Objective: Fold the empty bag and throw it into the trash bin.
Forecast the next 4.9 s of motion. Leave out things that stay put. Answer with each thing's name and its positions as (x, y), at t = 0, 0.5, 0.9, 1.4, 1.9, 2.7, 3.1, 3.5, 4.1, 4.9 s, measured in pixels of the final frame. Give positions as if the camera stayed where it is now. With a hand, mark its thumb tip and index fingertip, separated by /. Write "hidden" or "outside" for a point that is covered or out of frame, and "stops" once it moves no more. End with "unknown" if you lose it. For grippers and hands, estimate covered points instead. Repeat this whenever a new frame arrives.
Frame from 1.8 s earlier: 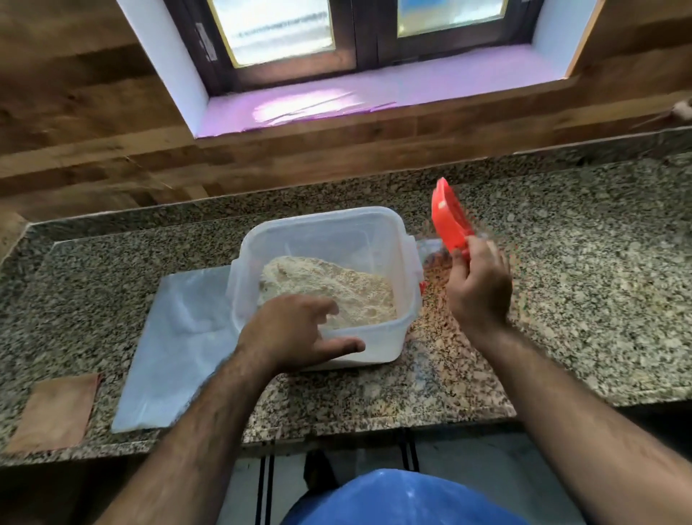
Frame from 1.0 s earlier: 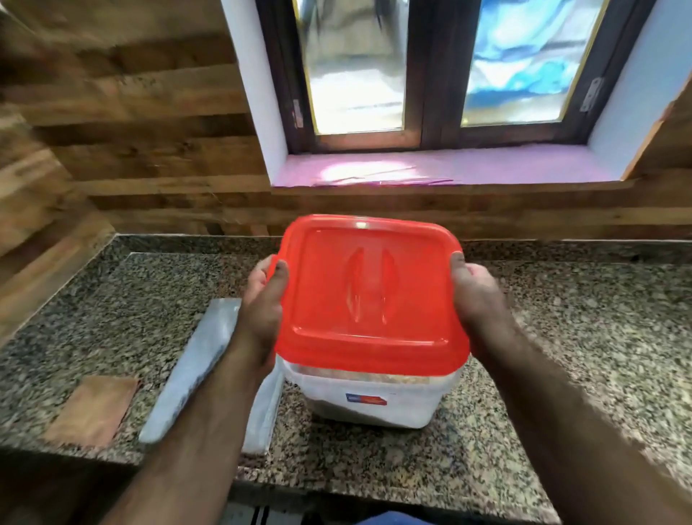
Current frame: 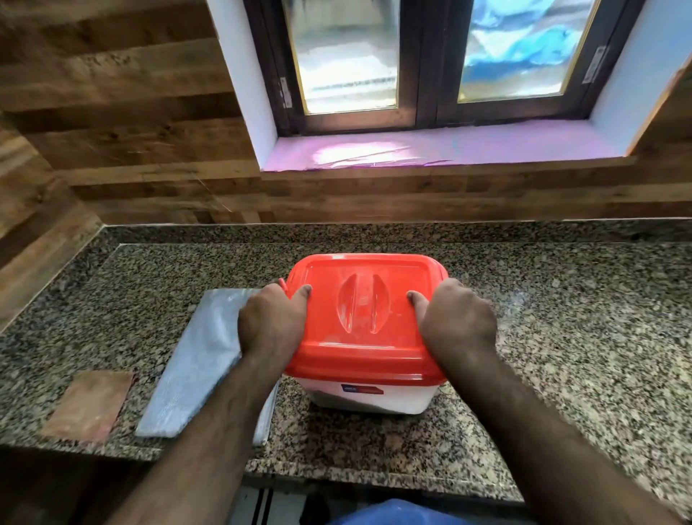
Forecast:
red plastic lid: (364, 307) (365, 305) (370, 256) (376, 202) stops
translucent flour container: (368, 390) (365, 385) (372, 327) (377, 262) (382, 255) stops
empty white plastic bag: (203, 357) (203, 357) (203, 357) (203, 357) (203, 357) (209, 360) (211, 356) (208, 389) (212, 394) (200, 315)
left hand: (308, 283)/(282, 303) (340, 335)/(329, 312) (354, 282)/(346, 265) (368, 228)/(358, 199) (307, 327)/(304, 293) (183, 353)/(180, 350) (176, 357)/(176, 344) (160, 378)/(168, 376) (237, 372)/(234, 360) (200, 305)/(207, 299)
right hand: (410, 289)/(451, 295) (382, 348)/(396, 318) (388, 285)/(399, 265) (393, 226)/(405, 203) (340, 342)/(356, 305) (274, 348)/(273, 347) (291, 360)/(278, 343) (284, 359)/(275, 359) (283, 356)/(269, 356) (240, 323)/(251, 306)

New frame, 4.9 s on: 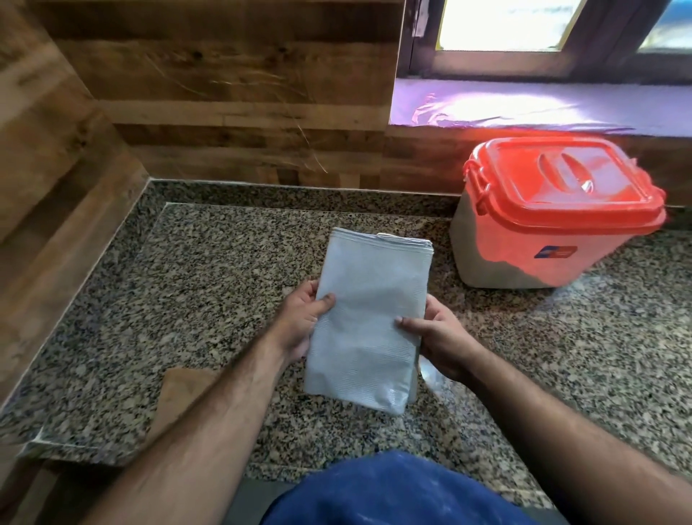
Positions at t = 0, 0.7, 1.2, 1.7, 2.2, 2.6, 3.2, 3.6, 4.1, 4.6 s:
empty white plastic bag: (368, 319) (414, 352) (461, 444) outside hidden outside outside outside outside outside
left hand: (336, 299)/(337, 289) (357, 344)/(356, 328) (368, 420)/(378, 413) outside outside outside outside outside outside outside
right hand: (397, 325)/(395, 301) (429, 336)/(414, 316) (437, 351)/(435, 360) outside outside outside outside outside outside outside

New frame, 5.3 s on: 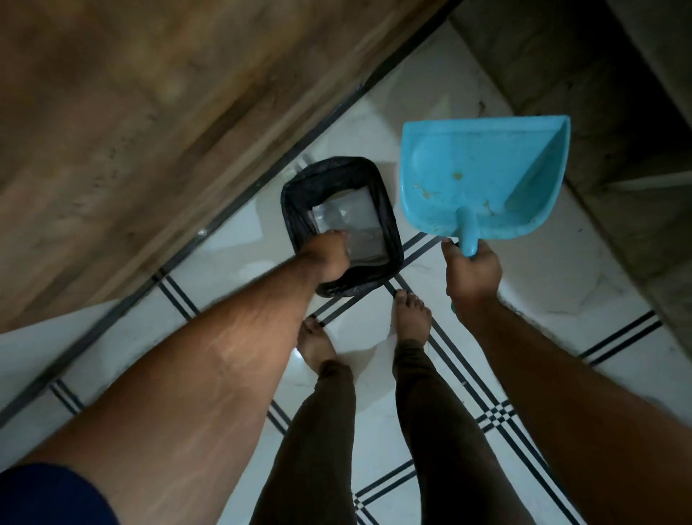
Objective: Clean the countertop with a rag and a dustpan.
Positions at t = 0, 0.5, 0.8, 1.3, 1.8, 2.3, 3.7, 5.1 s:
blue dustpan: (482, 176) (670, 69) hidden hidden hidden hidden hidden outside
left hand: (342, 251)/(341, 239) (420, 243)/(424, 228) unknown
right hand: (448, 239)/(452, 252) outside unknown

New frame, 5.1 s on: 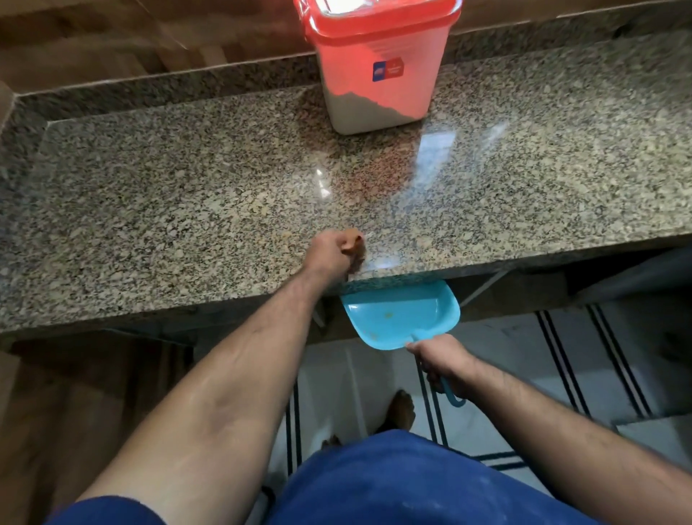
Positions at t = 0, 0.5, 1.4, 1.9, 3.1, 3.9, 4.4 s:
blue dustpan: (401, 313) (418, 302) (419, 303) (453, 304) (469, 300) (505, 296) (536, 295)
orange-brown rag: (354, 249) (383, 236) (418, 229) (468, 233) (484, 201) (500, 237) (506, 244)
left hand: (353, 252)/(356, 250) (399, 251)/(403, 259) (405, 231)/(411, 225) (458, 238)/(468, 233) (474, 208)/(486, 200) (492, 251)/(505, 249) (500, 275)/(512, 261)
right hand: (413, 348)/(413, 350) (417, 330)/(424, 334) (429, 333)/(435, 339) (446, 335)/(449, 339) (476, 331)/(482, 336) (499, 331)/(507, 334) (539, 330)/(554, 333)

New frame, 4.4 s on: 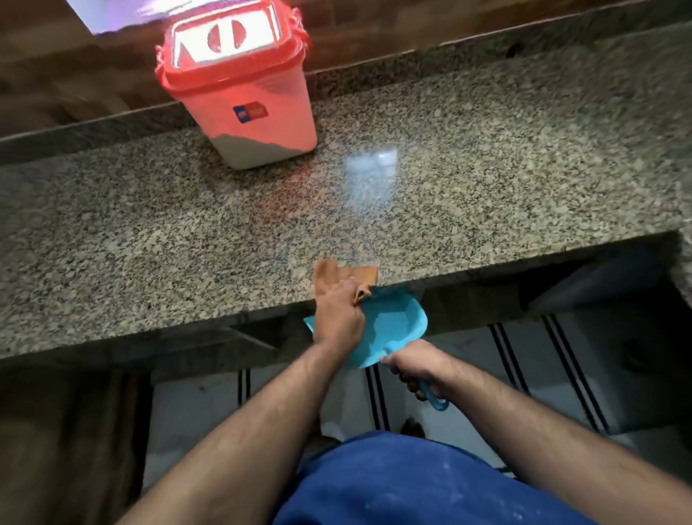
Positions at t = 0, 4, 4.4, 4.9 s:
blue dustpan: (384, 325) outside stops
orange-brown rag: (344, 277) outside outside (28, 450)
left hand: (351, 306)/(368, 290) outside outside (6, 465)/outside
right hand: (386, 360)/(395, 364) outside outside (40, 445)/(62, 430)

